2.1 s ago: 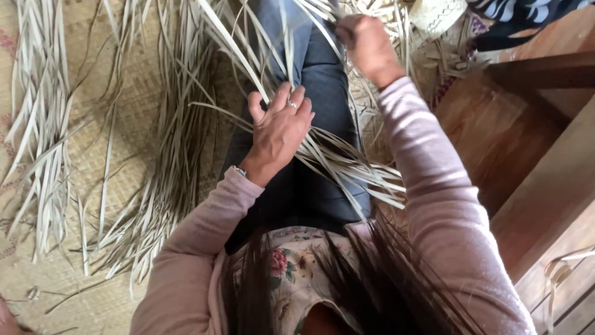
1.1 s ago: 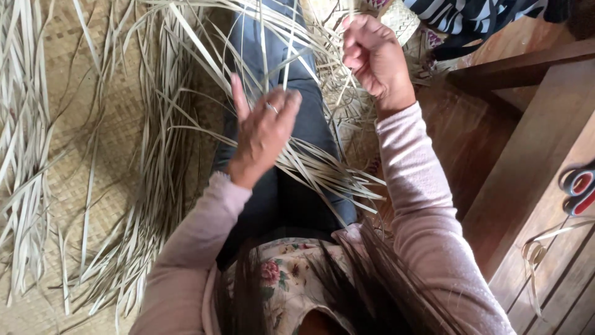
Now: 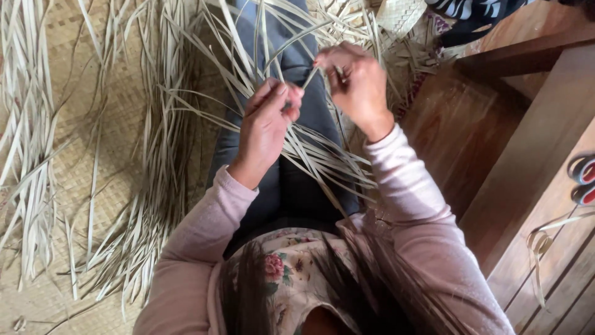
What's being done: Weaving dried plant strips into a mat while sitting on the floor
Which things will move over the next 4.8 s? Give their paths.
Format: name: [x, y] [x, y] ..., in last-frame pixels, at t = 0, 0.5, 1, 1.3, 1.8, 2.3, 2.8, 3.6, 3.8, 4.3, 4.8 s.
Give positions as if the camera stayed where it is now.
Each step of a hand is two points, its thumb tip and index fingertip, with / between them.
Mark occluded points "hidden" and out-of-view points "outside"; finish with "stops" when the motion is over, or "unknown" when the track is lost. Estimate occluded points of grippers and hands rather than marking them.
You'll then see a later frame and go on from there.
long dried plant strip: [311, 76] [356, 88] [388, 75] [364, 103] [363, 115] [348, 119] [337, 98] [342, 102] [343, 101] [369, 87] [373, 92]
left hand: [282, 91]/[289, 95] [292, 126]/[291, 139] [315, 121]/[311, 122] [315, 133]/[319, 134] [314, 172]/[319, 172] [323, 127]/[330, 135] [289, 132]/[297, 130] [323, 123]/[328, 131] [325, 127]/[330, 130] [322, 140]/[327, 143] [297, 150]/[298, 150]
right hand: [333, 65]/[322, 67] [463, 39]/[455, 31] [321, 113]/[311, 105] [324, 113]/[316, 113] [415, 75]/[409, 71] [337, 123]/[327, 118] [384, 87]/[370, 76] [343, 103]/[323, 107] [339, 103]/[320, 100] [368, 74]/[352, 78] [417, 53]/[403, 46]

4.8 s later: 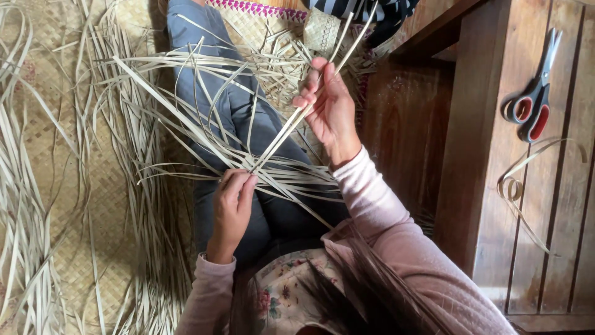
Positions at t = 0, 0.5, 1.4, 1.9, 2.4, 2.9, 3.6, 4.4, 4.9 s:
partly woven bundle of dried strips: [245, 166] [245, 166] [227, 163] [230, 170] [223, 171] [227, 174] [230, 174] [231, 166] [235, 167]
long dried plant strip: [305, 110] [285, 124] [232, 158] [230, 166] [225, 174] [227, 175] [227, 178] [199, 216] [203, 216]
left hand: [255, 181]/[256, 181] [223, 192]/[226, 190] [228, 167]/[225, 164] [228, 174]/[226, 178] [229, 175]/[225, 181] [227, 176]/[230, 176] [226, 174]/[225, 177] [232, 168]/[230, 170] [230, 165]/[227, 169]
right hand: [332, 66]/[317, 63] [341, 48]/[333, 52] [237, 159]/[232, 158] [236, 159]/[237, 155] [227, 174]/[215, 164] [229, 188]/[226, 185] [233, 173]/[228, 171] [230, 162]/[222, 158] [251, 161]/[237, 159]

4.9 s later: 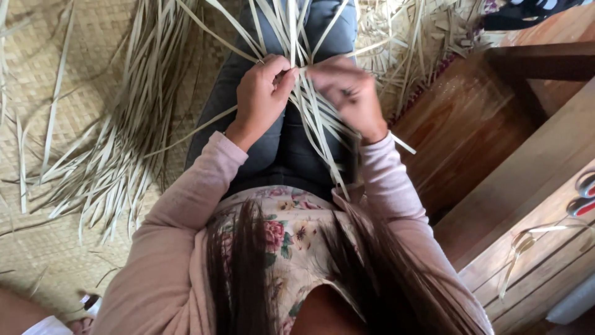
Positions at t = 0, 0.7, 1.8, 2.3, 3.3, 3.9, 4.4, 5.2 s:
partly woven bundle of dried strips: [299, 78] [321, 75] [328, 82] [336, 78] [335, 73] [325, 83] [317, 82] [313, 80]
long dried plant strip: [232, 110] [246, 99] [255, 101] [263, 99] [257, 101] hidden hidden [263, 100]
left hand: [296, 72]/[289, 74] [318, 73]/[313, 74] [331, 76]/[325, 80] [337, 83]/[340, 78] [335, 75]/[333, 72] [338, 70]/[317, 78] [299, 78]/[306, 58] [288, 77]/[301, 74]
right hand: [318, 83]/[309, 71] [331, 81]/[324, 77] [348, 88]/[339, 85] [350, 70]/[347, 61] [345, 84]/[345, 70] [317, 96]/[346, 76] [311, 95]/[311, 80] [293, 102]/[284, 93]

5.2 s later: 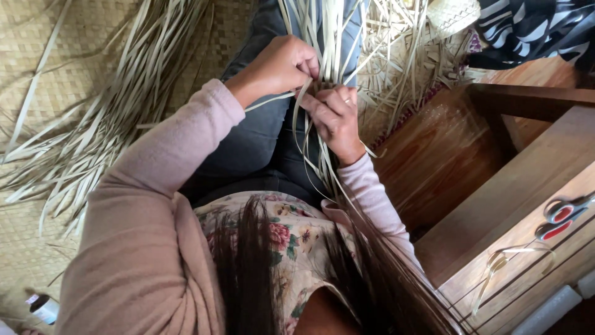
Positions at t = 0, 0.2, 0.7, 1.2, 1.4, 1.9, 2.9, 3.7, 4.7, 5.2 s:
partly woven bundle of dried strips: [325, 87] [326, 87] [336, 92] [349, 94] [350, 87] [343, 86] [330, 58] [326, 48] [335, 58] [334, 59]
long dried plant strip: [274, 99] [280, 115] [297, 161] hidden hidden hidden hidden hidden hidden hidden
left hand: [300, 81]/[313, 81] [308, 84]/[316, 82] [319, 83]/[322, 79] [334, 86]/[341, 73] [335, 82]/[341, 64] [352, 70]/[346, 71] [324, 21]/outside [320, 38]/[325, 29] [342, 32]/[341, 36] outside
right hand: [304, 105]/[298, 95] [304, 102]/[299, 96] [318, 123]/[317, 114] [390, 146]/[387, 147] [324, 130]/[385, 75] [325, 122]/[369, 86] [334, 126]/[362, 80] [330, 124]/[348, 74] [332, 131]/[352, 84] [333, 133]/[353, 89]

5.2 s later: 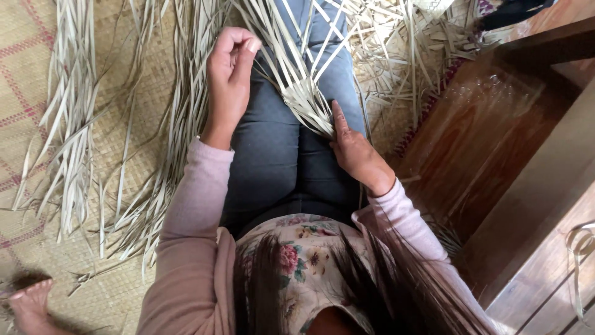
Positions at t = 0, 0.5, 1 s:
left hand: [254, 46]/[258, 42] [293, 81]/[285, 69] [300, 86]/[297, 87]
right hand: [337, 148]/[338, 104] [332, 150]/[334, 105] [335, 150]/[325, 111]

